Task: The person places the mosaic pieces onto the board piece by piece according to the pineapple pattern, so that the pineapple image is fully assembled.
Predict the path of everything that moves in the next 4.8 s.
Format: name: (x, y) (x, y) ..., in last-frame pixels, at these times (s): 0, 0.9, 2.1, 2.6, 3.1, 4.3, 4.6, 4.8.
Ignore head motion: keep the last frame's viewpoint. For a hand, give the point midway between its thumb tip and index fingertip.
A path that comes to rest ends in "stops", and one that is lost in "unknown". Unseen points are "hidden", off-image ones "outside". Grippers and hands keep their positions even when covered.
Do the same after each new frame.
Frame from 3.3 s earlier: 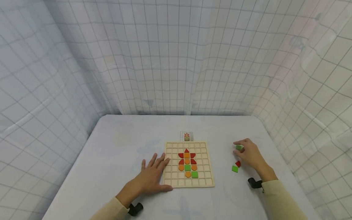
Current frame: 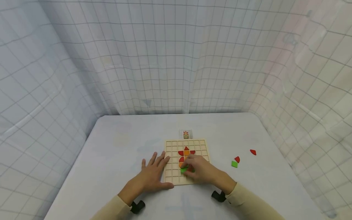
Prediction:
green square tile: (234, 164) (234, 164) (234, 164) (234, 164) (234, 164) (228, 163) (220, 164) (213, 166)
right hand: (177, 171) (176, 174) (193, 164) (209, 161) (223, 158) (221, 165) (213, 166) (206, 168)

